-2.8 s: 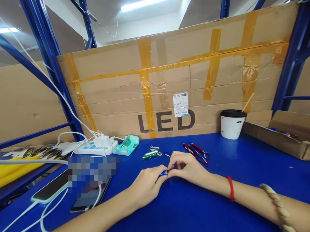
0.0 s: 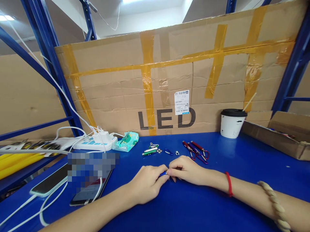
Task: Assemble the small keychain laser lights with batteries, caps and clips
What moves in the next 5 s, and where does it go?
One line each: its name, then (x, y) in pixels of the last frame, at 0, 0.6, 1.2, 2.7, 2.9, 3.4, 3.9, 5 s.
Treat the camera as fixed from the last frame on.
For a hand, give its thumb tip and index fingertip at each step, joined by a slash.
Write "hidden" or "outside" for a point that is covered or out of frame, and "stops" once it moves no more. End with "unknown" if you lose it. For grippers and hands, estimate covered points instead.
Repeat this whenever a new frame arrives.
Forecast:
blue laser light body: (163, 173) (164, 173) (163, 174) (163, 172) (163, 167) (161, 167) (162, 163) (166, 175)
silver end cap: hidden hidden hidden (167, 171) (167, 166) (167, 165) (168, 162) (172, 173)
left hand: (168, 174)/(170, 181) (168, 173)/(170, 179) (168, 175)/(169, 179) (167, 171)/(168, 177) (165, 168)/(166, 171) (165, 167)/(164, 172) (163, 164)/(168, 165) (167, 176)/(172, 179)
right hand: (164, 171)/(175, 183) (165, 169)/(173, 182) (165, 172)/(174, 182) (164, 172)/(171, 175) (164, 168)/(169, 167) (165, 167)/(168, 165) (166, 164)/(167, 161) (173, 176)/(173, 173)

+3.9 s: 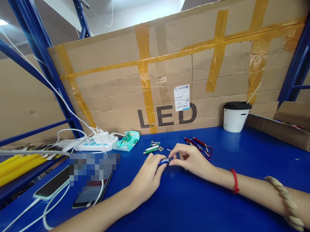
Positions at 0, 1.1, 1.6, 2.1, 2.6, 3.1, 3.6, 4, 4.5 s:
blue laser light body: (163, 162) (168, 174) (168, 173) (167, 167) (165, 161) (168, 166) (167, 169) stops
silver end cap: (170, 160) (174, 172) (172, 170) (172, 166) (169, 160) (172, 165) (173, 169) (173, 172) (172, 172)
left hand: (165, 163)/(169, 163) (169, 174)/(174, 177) (169, 174)/(173, 175) (167, 170)/(172, 167) (165, 163)/(171, 158) (167, 166)/(173, 165) (168, 170)/(173, 173) (167, 172)/(167, 178) (167, 171)/(167, 179)
right hand: (168, 162)/(169, 159) (175, 175)/(175, 172) (174, 169)/(176, 172) (167, 161)/(176, 176) (170, 152)/(182, 170) (173, 169)/(180, 166) (173, 170)/(180, 167) (173, 172)/(179, 173) (173, 172)/(179, 179)

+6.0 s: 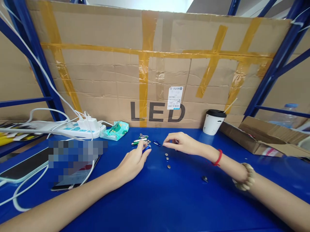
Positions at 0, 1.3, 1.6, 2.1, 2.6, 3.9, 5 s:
blue laser light body: (147, 148) (147, 155) (144, 151) (146, 156) (151, 161) (155, 163) (156, 162)
silver button battery: (169, 167) (163, 165) (155, 152) (145, 142) (151, 152) hidden hidden
silver button battery: (168, 159) hidden hidden hidden hidden (162, 156) (157, 152)
left hand: (149, 148)/(148, 149) (153, 150)/(151, 160) (148, 145)/(148, 158) (151, 151)/(152, 158) (155, 158)/(157, 160) (157, 162)/(155, 169) (156, 163)/(158, 168)
right hand: (165, 145)/(165, 147) (160, 168)/(164, 166) (154, 153)/(156, 155) (146, 141)/(143, 143) (151, 152)/(150, 155) (161, 156)/(163, 156) (163, 156)/(158, 155)

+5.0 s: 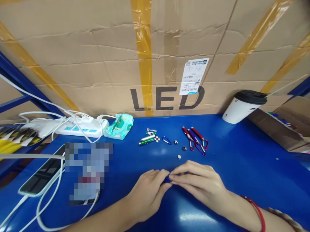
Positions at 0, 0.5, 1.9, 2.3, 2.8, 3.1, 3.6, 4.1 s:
silver button battery: (179, 157) (179, 157) (182, 157) (172, 172) (170, 173) (170, 172) hidden hidden
left hand: (168, 180)/(170, 186) (171, 181)/(171, 184) (166, 174)/(169, 176) (170, 180)/(171, 183) (169, 180)/(171, 182) (168, 176)/(170, 177) stops
right hand: (178, 182)/(171, 181) (178, 179)/(172, 178) (184, 158)/(179, 158) (179, 176)/(173, 174) (177, 180)/(169, 177) (180, 169)/(174, 164) (184, 151)/(183, 152) (184, 158)/(181, 152)

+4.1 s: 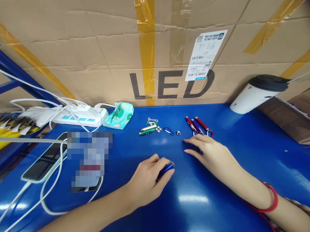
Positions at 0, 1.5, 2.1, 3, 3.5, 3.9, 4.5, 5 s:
blue laser light body: (167, 168) (168, 168) (167, 168) (169, 165) (170, 166) (169, 164) (173, 171) (173, 172)
silver end cap: hidden (180, 160) (176, 149) (178, 150) (177, 161) (176, 163) (179, 171) (178, 172)
left hand: (171, 168)/(173, 169) (171, 168)/(172, 169) (171, 168)/(172, 169) (170, 166)/(173, 166) (173, 169)/(174, 164) (168, 164)/(174, 163) (173, 173)/(176, 170) (174, 174)/(176, 170)
right hand: (186, 149)/(184, 142) (178, 163)/(180, 161) (183, 152)/(174, 151) (182, 151)/(175, 148) (178, 159)/(178, 160) (177, 161)/(178, 164) (176, 170)/(182, 173) (176, 172)/(183, 176)

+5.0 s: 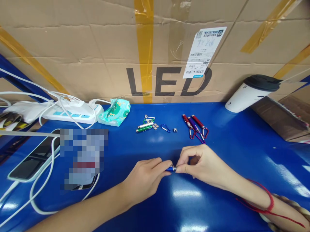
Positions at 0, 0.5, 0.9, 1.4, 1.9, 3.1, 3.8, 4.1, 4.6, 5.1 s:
blue laser light body: (170, 169) (169, 169) (168, 167) (168, 167) (167, 167) (161, 156) (161, 157) (159, 155) (163, 165) (163, 168)
silver end cap: (174, 168) (174, 169) (174, 166) (173, 167) (171, 165) (165, 142) stops
silver button battery: hidden hidden hidden hidden hidden (172, 150) (172, 148) (173, 151) (173, 155) (173, 157)
left hand: (170, 170)/(172, 167) (170, 170)/(172, 167) (169, 167)/(171, 166) (167, 167)/(170, 167) (168, 168)/(171, 162) (163, 158)/(164, 156) (162, 157)/(165, 160) (160, 158)/(159, 151) (162, 167)/(164, 171) (163, 171)/(169, 172)
right hand: (172, 169)/(179, 172) (173, 171)/(178, 172) (174, 169)/(177, 169) (171, 167)/(175, 169) (169, 167)/(174, 168) (174, 146)/(172, 140) (176, 150)/(172, 149) (178, 154)/(172, 150) (180, 159)/(174, 155) (181, 160)/(177, 156)

